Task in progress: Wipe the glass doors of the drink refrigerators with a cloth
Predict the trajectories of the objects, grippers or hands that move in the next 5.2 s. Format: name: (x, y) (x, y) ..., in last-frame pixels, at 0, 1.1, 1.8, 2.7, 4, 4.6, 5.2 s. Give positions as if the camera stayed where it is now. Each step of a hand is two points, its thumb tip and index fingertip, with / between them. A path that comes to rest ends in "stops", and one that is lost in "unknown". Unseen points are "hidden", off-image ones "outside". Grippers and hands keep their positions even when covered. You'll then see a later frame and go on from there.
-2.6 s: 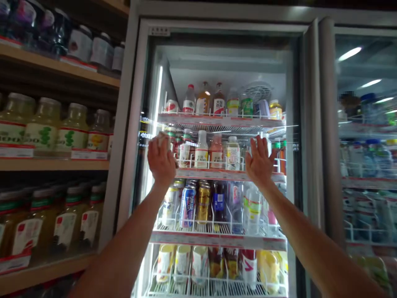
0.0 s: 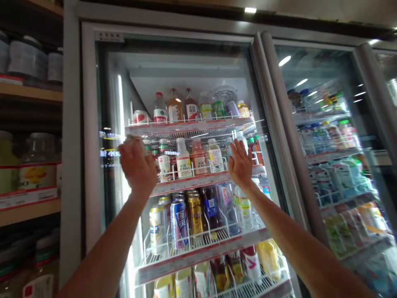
beige cleaning cloth: (134, 149) (261, 146) (191, 156) (247, 157) (256, 170) (250, 175) (210, 189)
left hand: (152, 155)/(142, 137) (177, 181)/(166, 162) (176, 182)/(166, 162) (177, 182)/(166, 162) (180, 196)/(170, 179) (180, 196)/(171, 179) (179, 201)/(170, 184)
right hand: (231, 156)/(229, 143) (248, 149)/(250, 137) (192, 174)/(186, 161) (240, 168)/(238, 152) (248, 180)/(248, 164) (243, 187)/(243, 171) (213, 204)/(205, 191)

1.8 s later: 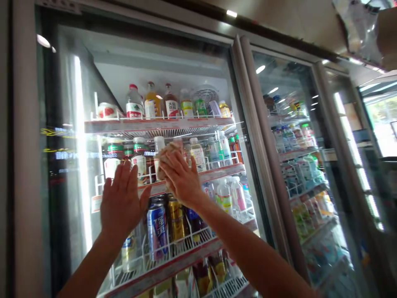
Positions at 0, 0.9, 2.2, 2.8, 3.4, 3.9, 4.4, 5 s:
beige cleaning cloth: (170, 157) (228, 157) (237, 170) (231, 174) (191, 192) (214, 184) (235, 180) (229, 183)
left hand: (152, 187)/(138, 165) (153, 187)/(139, 165) (157, 203)/(143, 184) (157, 203)/(145, 184) (156, 209)/(144, 190) (156, 215)/(144, 196) unknown
right hand: (171, 177)/(165, 162) (221, 168)/(220, 152) (230, 180)/(229, 164) (225, 187)/(225, 171) (194, 208)/(186, 195) (211, 199)/(206, 185) (229, 192)/(227, 178) (219, 195)/(220, 178)

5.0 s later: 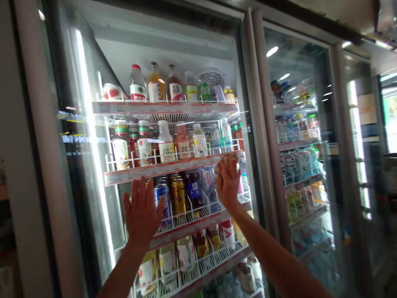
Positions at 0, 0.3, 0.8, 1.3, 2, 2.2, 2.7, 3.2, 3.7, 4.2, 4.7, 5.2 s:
beige cleaning cloth: (227, 166) (227, 168) (227, 175) (229, 171) (190, 191) (225, 177) (227, 185) (224, 183) (202, 184) (208, 173) (228, 159) (228, 149)
right hand: (218, 176)/(219, 161) (221, 179)/(219, 165) (218, 187)/(215, 173) (220, 181)/(221, 167) (194, 206)/(184, 196) (215, 191)/(212, 178) (220, 199)/(216, 186) (221, 199)/(217, 188) (211, 192)/(203, 181) (211, 184)/(204, 172) (223, 170)/(220, 157) (219, 160)/(216, 148)

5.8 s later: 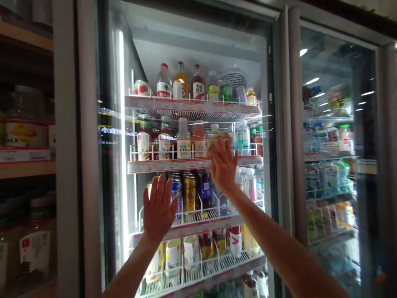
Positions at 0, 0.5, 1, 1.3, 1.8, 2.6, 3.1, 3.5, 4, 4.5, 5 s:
beige cleaning cloth: (220, 146) (191, 161) (200, 183) (257, 176) (232, 187) (253, 185) (236, 202) (255, 200) (207, 218) (215, 231) (253, 229)
left hand: (175, 196)/(171, 180) (162, 193)/(154, 177) (172, 198)/(167, 183) (190, 217)/(189, 201) (192, 217)/(189, 201) (191, 216)/(189, 201) (190, 218)/(190, 203) (191, 217)/(191, 203) (189, 238)/(187, 231) (185, 255)/(179, 242) (179, 268)/(174, 254)
right hand: (212, 165)/(208, 149) (192, 180)/(185, 167) (210, 194)/(203, 183) (243, 188)/(243, 174) (231, 203)/(226, 190) (243, 201)/(242, 187) (242, 214)/(236, 203) (253, 215)/(250, 202) (218, 233)/(211, 222) (222, 240)/(215, 228) (241, 240)/(238, 225)

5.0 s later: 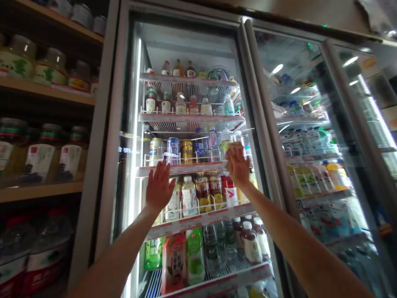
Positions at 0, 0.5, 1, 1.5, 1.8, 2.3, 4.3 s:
beige cleaning cloth: (234, 153) (232, 150) (236, 153) (222, 156) (220, 158) (223, 146) (204, 140)
left hand: (173, 179)/(170, 163) (174, 179)/(170, 163) (175, 179)/(170, 164) (175, 180)/(171, 166) (174, 187)/(172, 172) (174, 187)/(170, 172) (212, 150)/(212, 140)
right hand: (226, 164)/(223, 153) (220, 161)/(217, 148) (225, 163)/(223, 151) (216, 171)/(213, 159) (210, 174)/(207, 162) (216, 159)/(213, 148) unknown

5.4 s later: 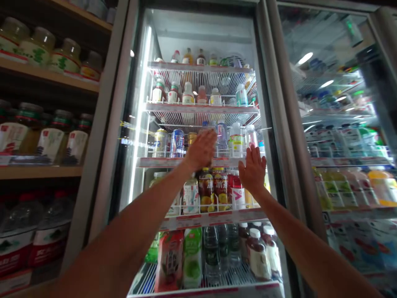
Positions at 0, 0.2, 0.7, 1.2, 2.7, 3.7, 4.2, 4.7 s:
beige cleaning cloth: (208, 138) (162, 129) (180, 137) (200, 146) (174, 156) (124, 161) (138, 165) (163, 169)
left hand: (209, 147)/(212, 134) (183, 135)/(178, 122) (188, 145)/(187, 131) (199, 154)/(200, 140) (179, 164)/(181, 150) (153, 167)/(149, 151) (163, 172)/(156, 155) (174, 179)/(172, 162)
right hand: (240, 161)/(247, 146) (236, 163)/(238, 147) (229, 161)/(230, 148) (222, 161)/(224, 147) (223, 163)/(223, 149) (225, 164)/(223, 150) stops

